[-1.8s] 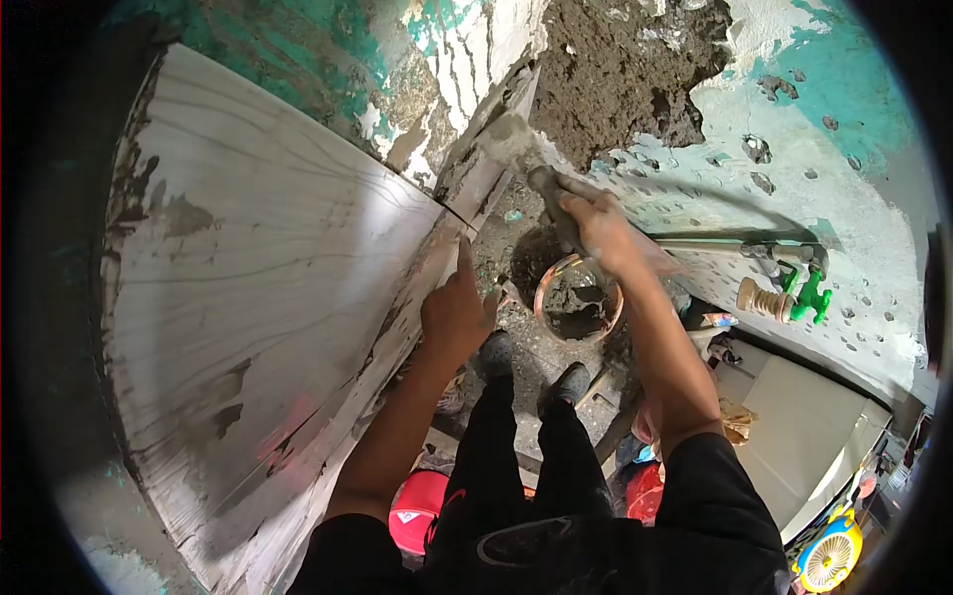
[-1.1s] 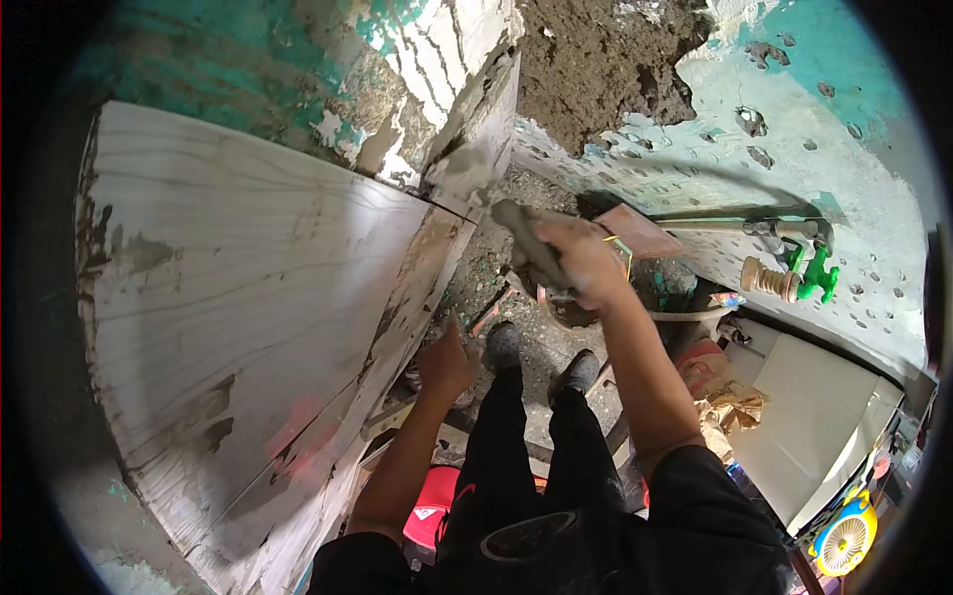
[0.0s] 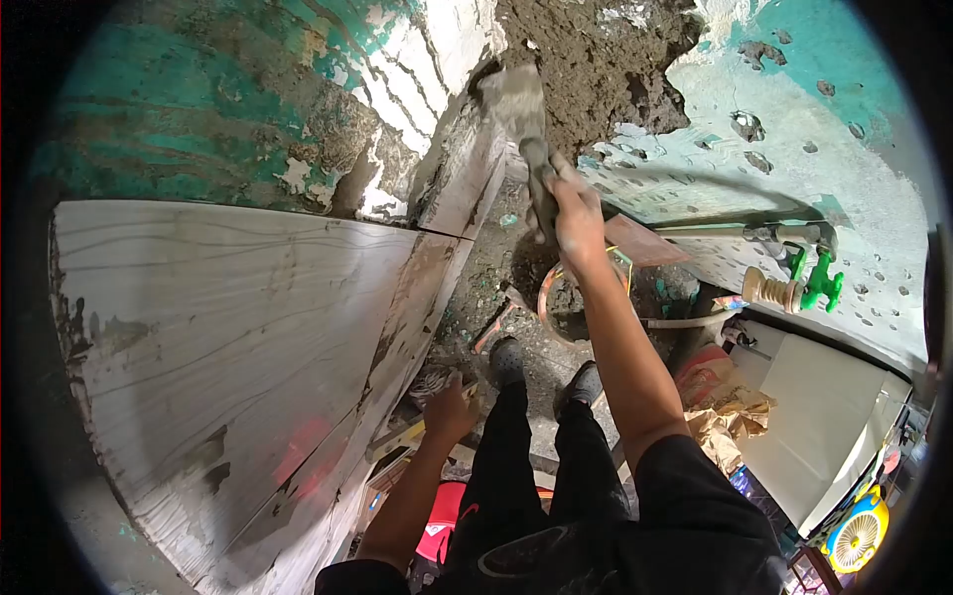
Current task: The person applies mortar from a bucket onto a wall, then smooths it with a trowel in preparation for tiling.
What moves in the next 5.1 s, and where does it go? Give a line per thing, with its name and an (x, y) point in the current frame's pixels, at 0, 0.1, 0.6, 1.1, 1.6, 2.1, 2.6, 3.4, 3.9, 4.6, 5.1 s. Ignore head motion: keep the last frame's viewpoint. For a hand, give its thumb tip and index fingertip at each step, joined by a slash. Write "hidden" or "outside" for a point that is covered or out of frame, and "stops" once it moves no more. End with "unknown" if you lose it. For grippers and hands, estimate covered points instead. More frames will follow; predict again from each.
metal trowel with dark handle: (529, 138) (525, 121) (521, 140) (494, 135) (456, 247) (467, 227) (532, 140) (488, 205) (468, 229) (468, 207) (467, 207)
left hand: (475, 402)/(455, 375) (472, 410)/(452, 383) (471, 424)/(451, 400) (477, 427)/(452, 403) (476, 430)/(456, 408) (473, 432)/(448, 412) (470, 438)/(449, 416) (475, 436)/(452, 415) (472, 438)/(451, 416) (459, 424)/(439, 405) (463, 423)/(444, 406)
right hand: (549, 177)/(536, 161) (528, 158)/(533, 135) (532, 185)/(538, 157) (507, 185)/(506, 176) (488, 308)/(479, 275) (478, 268)/(481, 233) (540, 174)/(542, 148) (491, 260)/(495, 234) (426, 272)/(436, 248) (417, 250)/(442, 229) (421, 252)/(443, 228)

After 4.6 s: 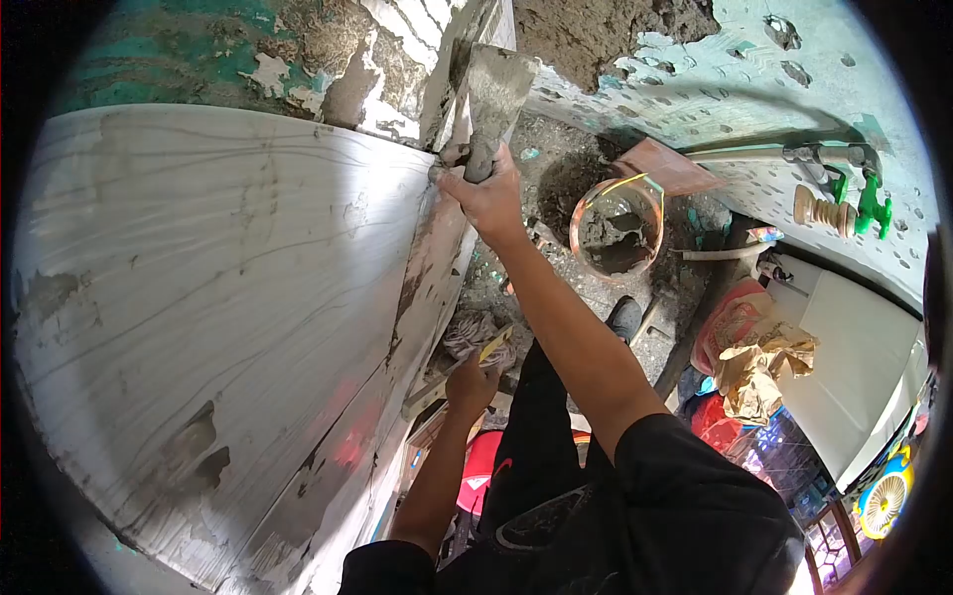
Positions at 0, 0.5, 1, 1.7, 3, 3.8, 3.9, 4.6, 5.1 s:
metal trowel with dark handle: (488, 122) (486, 123) (459, 112) (520, 140) (502, 223) (529, 164) (537, 146) (528, 159) (583, 249)
left hand: (498, 370)/(475, 351) (502, 368)/(481, 351) (494, 369)/(475, 356) (493, 370)/(473, 356) (496, 402)/(478, 388) (482, 405)/(468, 393) (480, 406)/(466, 395) (510, 389)/(493, 374) (519, 147)/(515, 128)
right hand: (435, 175)/(461, 150) (440, 177)/(461, 148) (440, 168)/(449, 144) (487, 186)/(502, 170) (504, 244)/(508, 247) (532, 181)/(536, 178) (535, 164)/(542, 156) (536, 179)/(538, 159) (582, 279)/(582, 266)

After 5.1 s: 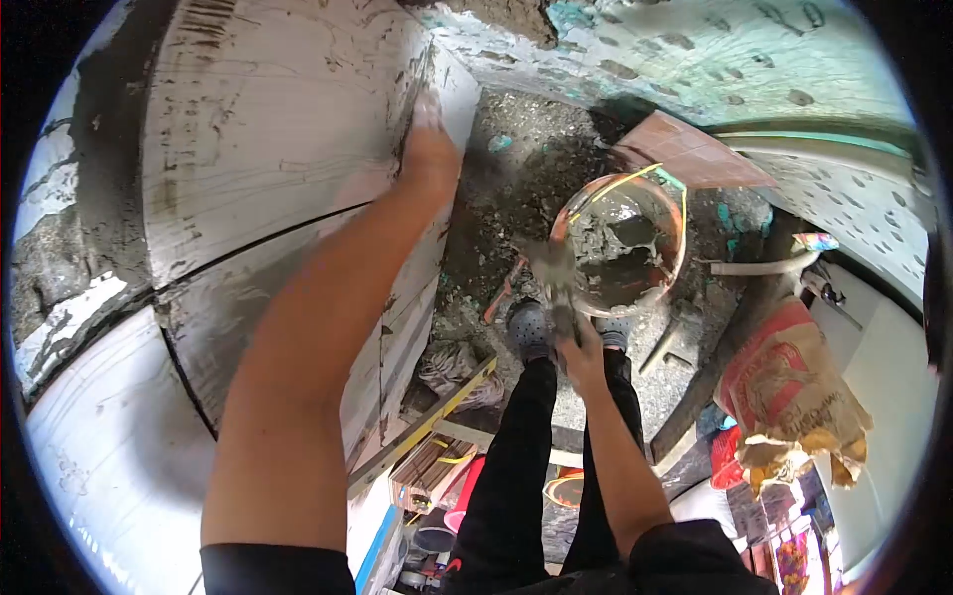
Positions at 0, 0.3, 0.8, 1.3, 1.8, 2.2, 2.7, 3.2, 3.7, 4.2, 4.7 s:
metal trowel with dark handle: (560, 293) (538, 349) (545, 339) (549, 328) (570, 311) (604, 274) (608, 258) hidden hidden hidden hidden
left hand: (435, 153)/(431, 122) (415, 145)/(410, 109) (411, 139)/(426, 90) (391, 116)/(400, 93) (398, 121)/(407, 88) (505, 285)/(484, 256) (494, 309)/(481, 294) (437, 222)/(428, 210) (122, 192)/(79, 180) (143, 100)/(92, 131) unknown
right hand: (556, 342)/(558, 316) (537, 380)/(538, 359) (544, 374)/(545, 350) (548, 364)/(550, 337) (565, 345)/(569, 328) (606, 293)/(605, 284) (599, 279)/(608, 272) (421, 151)/(429, 110) (410, 131)/(424, 83) (413, 126)/(437, 74) (410, 131)/(435, 78)

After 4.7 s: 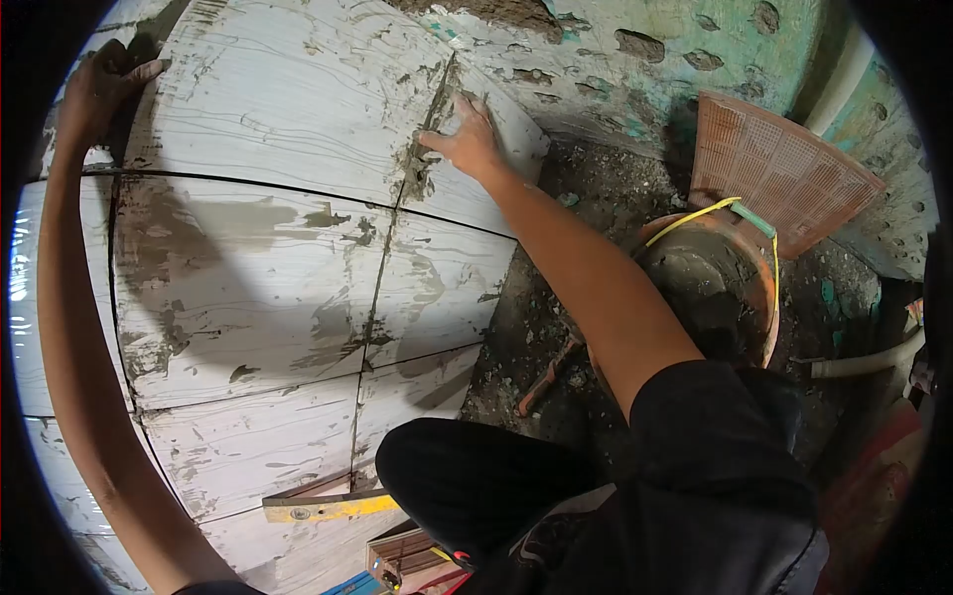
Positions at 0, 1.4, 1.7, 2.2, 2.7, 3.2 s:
right hand: (420, 140)/(458, 92) (452, 108)/(462, 69) (455, 106)/(464, 59) (430, 154)/(441, 106) (423, 182)/(430, 143) (447, 162)/(451, 145)

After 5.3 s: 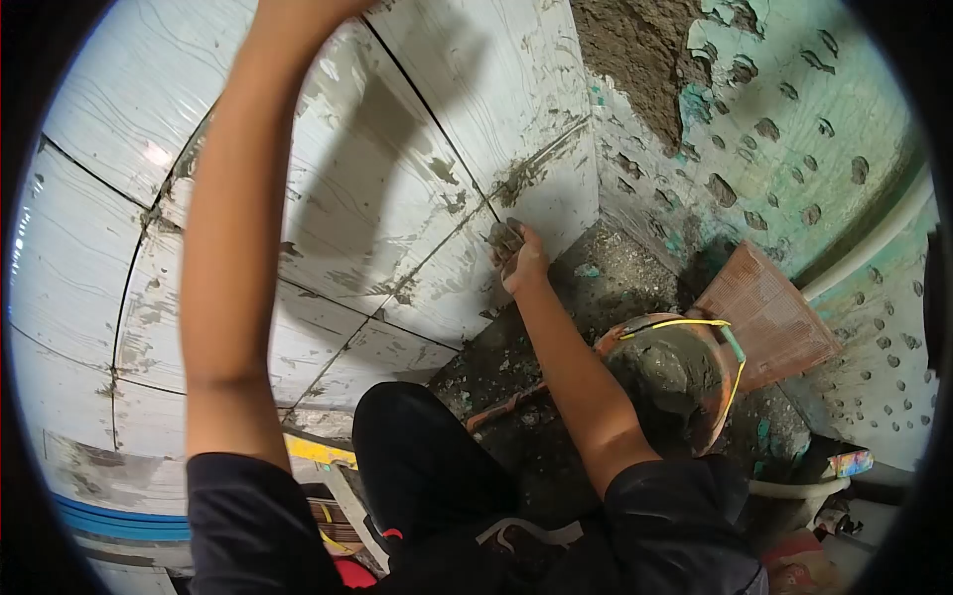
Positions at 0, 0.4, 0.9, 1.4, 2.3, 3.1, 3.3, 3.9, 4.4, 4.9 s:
metal trowel with dark handle: hidden hidden hidden hidden hidden (623, 407) (639, 392) (660, 392) (444, 33) (398, 29)
left hand: outside (484, 354)/(487, 322) (504, 498)/(514, 465) (472, 554)/(477, 527) (453, 549)/(459, 519) (458, 550)/(460, 524) (464, 551)/(466, 525) (468, 556)/(468, 530) (438, 557)/(438, 531) (405, 553)/(407, 532)
right hand: (524, 224)/(512, 219) (548, 205)/(533, 198) (737, 285)/(722, 266) (590, 395)/(618, 392) (543, 409)/(590, 379) (622, 423)/(634, 431) (631, 406)/(638, 411) (656, 430)/(656, 416) (445, 48)/(450, 48) (397, 51)/(405, 26)

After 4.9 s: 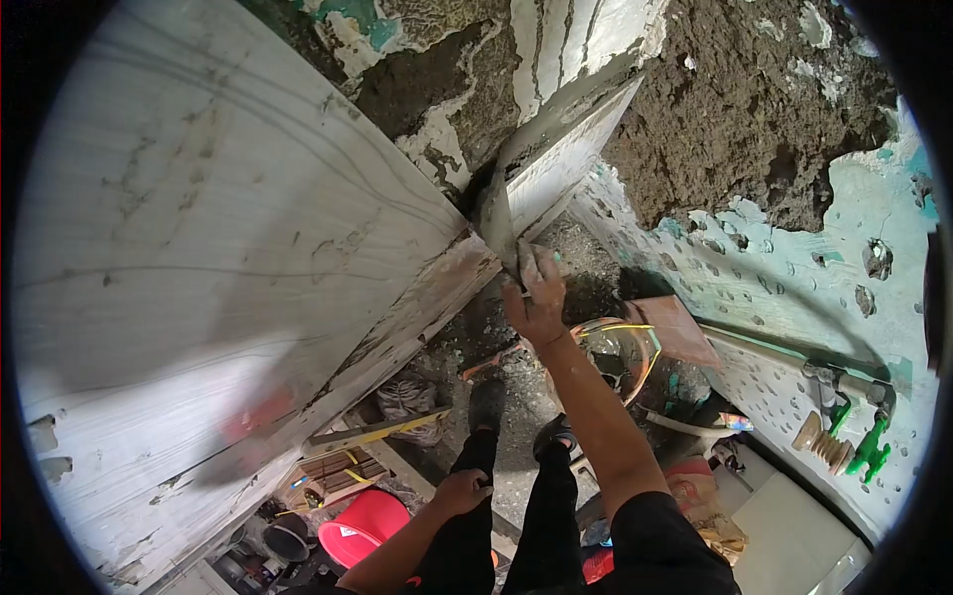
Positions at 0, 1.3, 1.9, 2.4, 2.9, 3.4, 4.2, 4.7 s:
metal trowel with dark handle: (503, 238) (546, 249) (584, 282) (548, 258) (671, 209) (618, 148) (657, 138) (537, 238)
right hand: (509, 275)/(516, 251) (559, 323)/(573, 273) (599, 350)/(610, 301) (569, 338)/(576, 290) (675, 272)/(680, 226) (611, 200)/(635, 170) (669, 187)/(666, 172) (540, 311)/(541, 278)

